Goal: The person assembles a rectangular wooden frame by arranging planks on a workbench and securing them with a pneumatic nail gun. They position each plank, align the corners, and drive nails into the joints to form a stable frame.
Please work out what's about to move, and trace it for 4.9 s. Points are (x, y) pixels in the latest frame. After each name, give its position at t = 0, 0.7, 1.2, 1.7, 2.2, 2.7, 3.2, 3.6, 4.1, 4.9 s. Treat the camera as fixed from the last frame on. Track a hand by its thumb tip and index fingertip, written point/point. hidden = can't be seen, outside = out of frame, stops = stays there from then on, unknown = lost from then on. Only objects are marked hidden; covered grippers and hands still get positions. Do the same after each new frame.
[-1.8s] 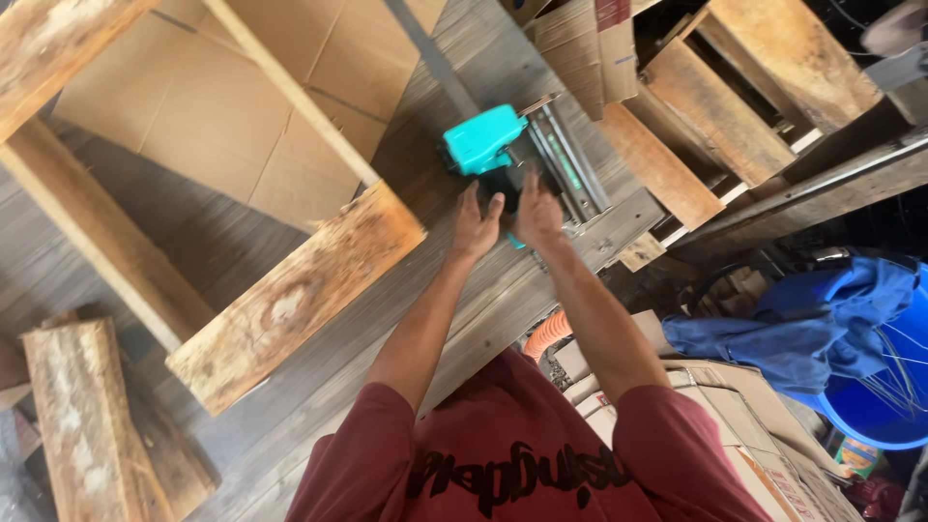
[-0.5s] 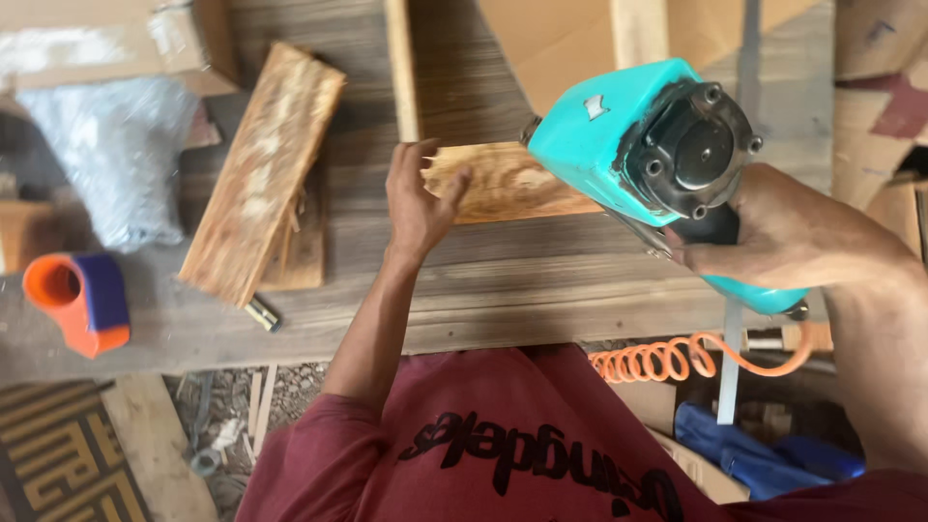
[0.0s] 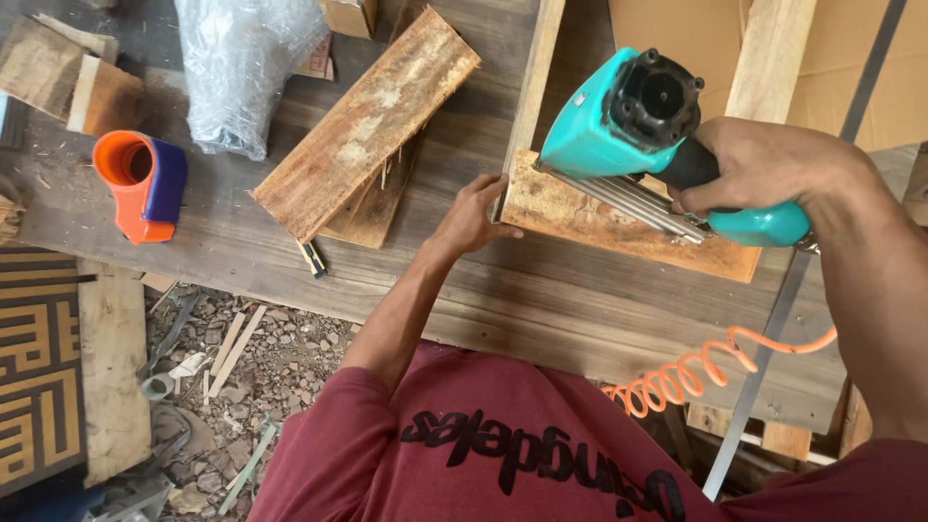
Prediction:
teal pneumatic nail gun: (660, 162) (664, 212) (661, 217) (654, 209) stops
left hand: (519, 236)/(504, 174) (517, 237)/(506, 177) (521, 234)/(508, 174) (516, 233)/(509, 173) (515, 235)/(511, 175) (517, 235)/(510, 177) (513, 232)/(508, 191) (510, 225)/(507, 205) stops
right hand: (683, 207)/(693, 207) (658, 274)/(649, 210) (637, 281)/(629, 222) (540, 233)/(557, 154) (544, 240)/(531, 140) (544, 232)/(531, 139) (533, 237)/(530, 137) (531, 238)/(530, 138) (535, 236)/(531, 138) (539, 234)/(532, 139)

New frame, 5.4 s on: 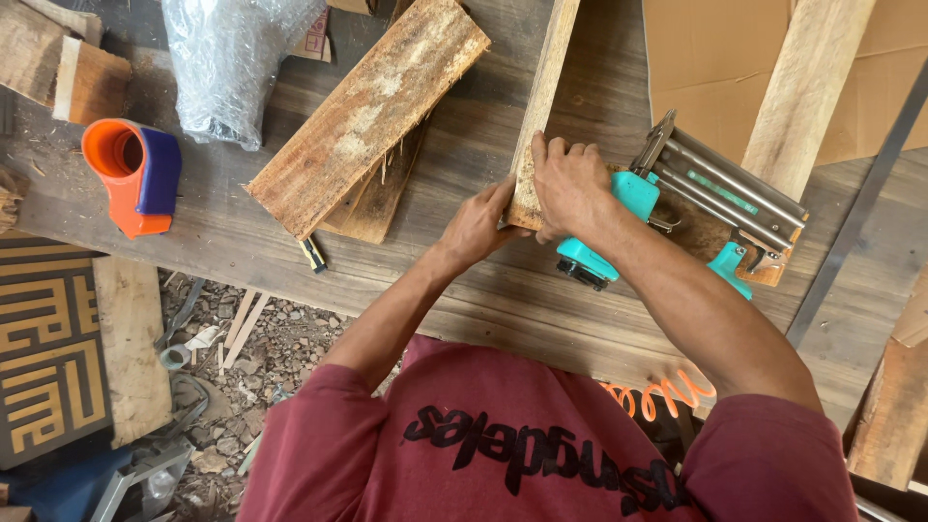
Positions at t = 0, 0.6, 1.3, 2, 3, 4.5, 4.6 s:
teal pneumatic nail gun: (673, 215) (673, 215) (665, 241) (705, 226) (650, 111) (667, 122) (669, 137)
left hand: (525, 230)/(515, 190) (523, 242)/(525, 148) (550, 283)/(599, 169) (549, 217)/(529, 160) (544, 216)/(514, 165) (538, 221)/(477, 151) (528, 208)/(485, 151)
right hand: (543, 243)/(542, 135) (541, 246)/(540, 136) (607, 289)/(673, 205) (692, 282)/(723, 235) (675, 151)/(695, 150) (681, 171)/(704, 172) (690, 184)/(713, 184)

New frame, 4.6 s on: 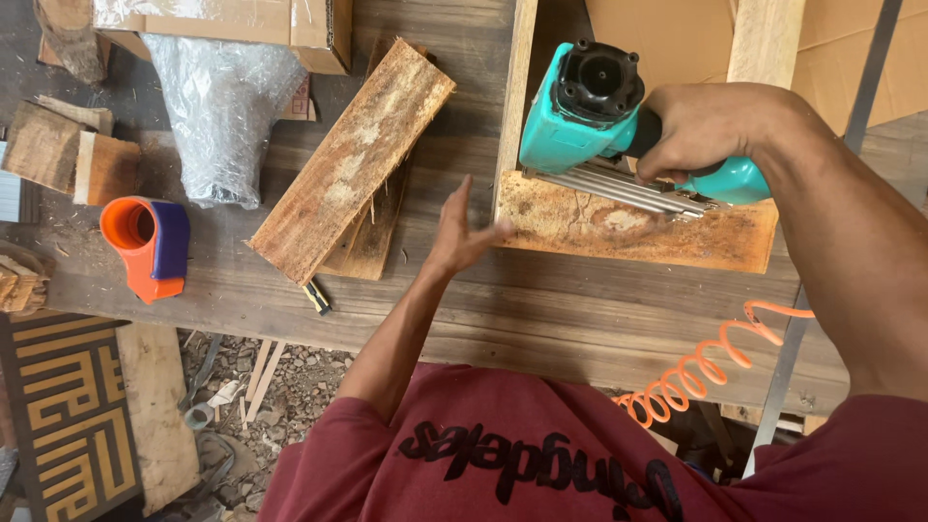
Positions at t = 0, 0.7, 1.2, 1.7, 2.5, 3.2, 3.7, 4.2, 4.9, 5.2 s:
teal pneumatic nail gun: (631, 138) (599, 192) (594, 194) (599, 186) (596, 167) (597, 163) (597, 170) (627, 134) (608, 139) (605, 139)
left hand: (510, 222)/(464, 174) (512, 235)/(504, 156) (516, 240)/(502, 162) (518, 230)/(510, 155) (517, 208)/(506, 137) (513, 259)/(495, 159) (503, 261)/(500, 166) stops
right hand: (649, 177)/(669, 175) (618, 237)/(627, 233) (609, 235)/(618, 229) (608, 232)/(617, 228) (610, 211)/(624, 209) (618, 205)/(632, 201) (609, 213)/(623, 205) (636, 187)/(666, 176) (615, 185)/(637, 174) (614, 182)/(629, 176)

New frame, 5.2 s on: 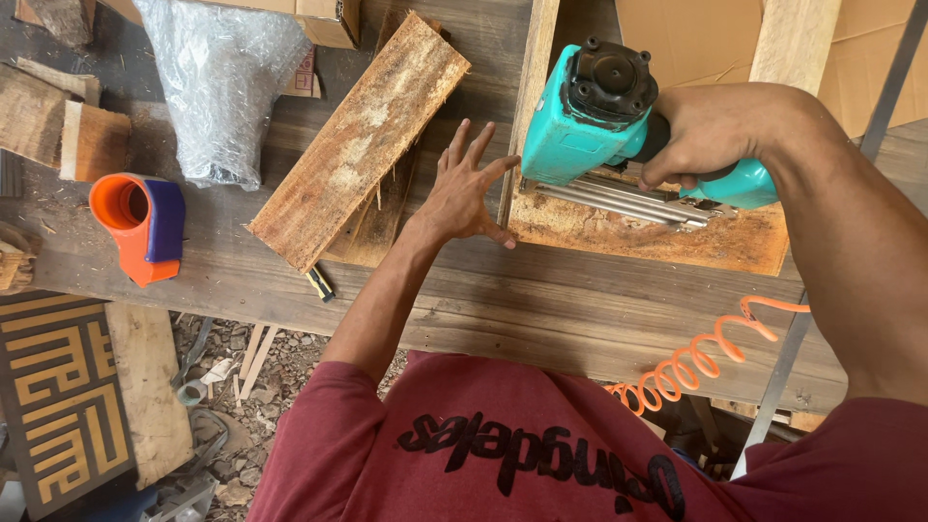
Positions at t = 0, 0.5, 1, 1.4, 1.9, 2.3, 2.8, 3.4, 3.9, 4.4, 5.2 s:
teal pneumatic nail gun: (638, 139) (628, 143) (684, 201) (833, 266) (895, 297) (832, 288) (826, 284) stops
short wooden plank with a pale knot: (648, 226) (648, 226) (648, 226) (648, 226) (636, 219) (644, 219) (631, 217) (627, 212) (619, 209) (642, 218) (647, 217)
left hand: (515, 254)/(518, 159) (515, 255)/(517, 161) (561, 248)/(552, 146) (686, 275)/(704, 190) (781, 276)/(812, 203) (796, 258)/(780, 190) (790, 246)/(752, 186) (786, 241)/(755, 192) (778, 237)/(756, 195) (798, 213)/(778, 176) (772, 231)/(782, 222)
right hand: (646, 186)/(662, 180) (641, 188)/(667, 182) (687, 245)/(688, 203) (818, 302)/(839, 249) (867, 318)/(891, 281) (787, 299)/(820, 265) (754, 284)/(792, 252) (726, 265)/(734, 268) (721, 268)/(729, 267) (750, 286)/(777, 257) (746, 290)/(808, 263)

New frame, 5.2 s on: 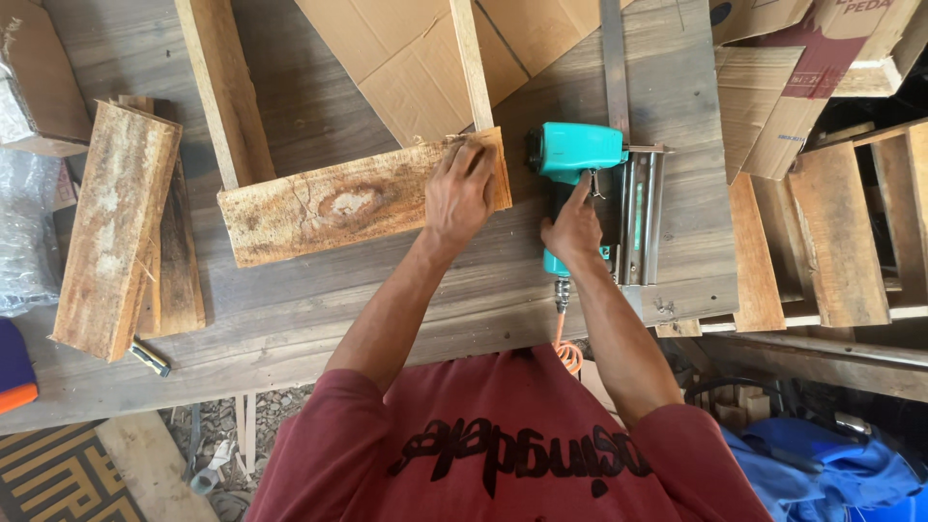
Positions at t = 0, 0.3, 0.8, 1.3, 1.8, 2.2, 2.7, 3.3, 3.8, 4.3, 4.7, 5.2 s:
teal pneumatic nail gun: (594, 191) (604, 175) (630, 156) (604, 74) (575, 68) (566, 61) (559, 45) (576, 43) (599, 121) (578, 129) (573, 142) (584, 111)
left hand: (485, 164)/(494, 152) (491, 170)/(494, 157) (493, 166)/(485, 159) (487, 166)/(479, 160) (486, 164)/(481, 154) (487, 164)/(480, 155) (482, 159)/(476, 147) (477, 163)/(476, 149) (479, 156)/(475, 152) (478, 157)/(477, 153) (476, 154)/(479, 153) (478, 154)/(472, 158)
right hand: (546, 222)/(590, 174) (587, 225)/(624, 164) (614, 205)/(615, 165) (604, 126)/(639, 95) (603, 109)/(627, 89) (602, 99)/(629, 78) (600, 84)/(624, 70) (609, 96)/(621, 88) (636, 159)/(647, 142) (619, 158)/(635, 140) (617, 170)/(610, 146) (623, 147)/(638, 134)

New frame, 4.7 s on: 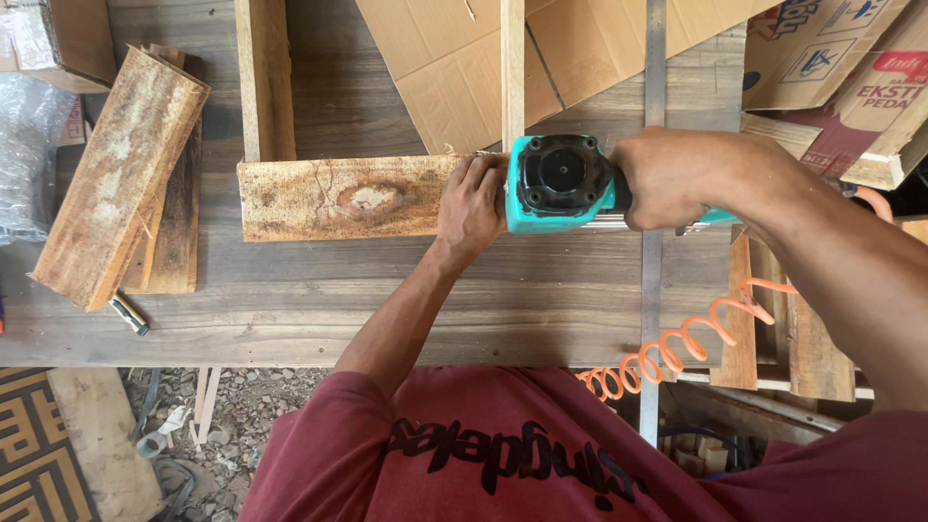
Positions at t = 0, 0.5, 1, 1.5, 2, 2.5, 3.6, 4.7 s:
teal pneumatic nail gun: (602, 188) (622, 164) (633, 135) (621, 129) (616, 135) (635, 135) (610, 164) (648, 244)
left hand: (501, 177)/(504, 176) (505, 178)/(498, 181) (502, 184)/(497, 178) (506, 182)/(498, 176) (502, 183)/(496, 177) (502, 180)/(494, 178) (501, 178)/(495, 173) (638, 241)/(611, 211)
right hand: (638, 223)/(634, 197) (651, 204)/(666, 194) (652, 176)/(655, 160) (647, 170)/(659, 156) (644, 171)/(655, 155) (650, 183)/(680, 163) (639, 197)/(653, 184) (624, 281)/(647, 232)

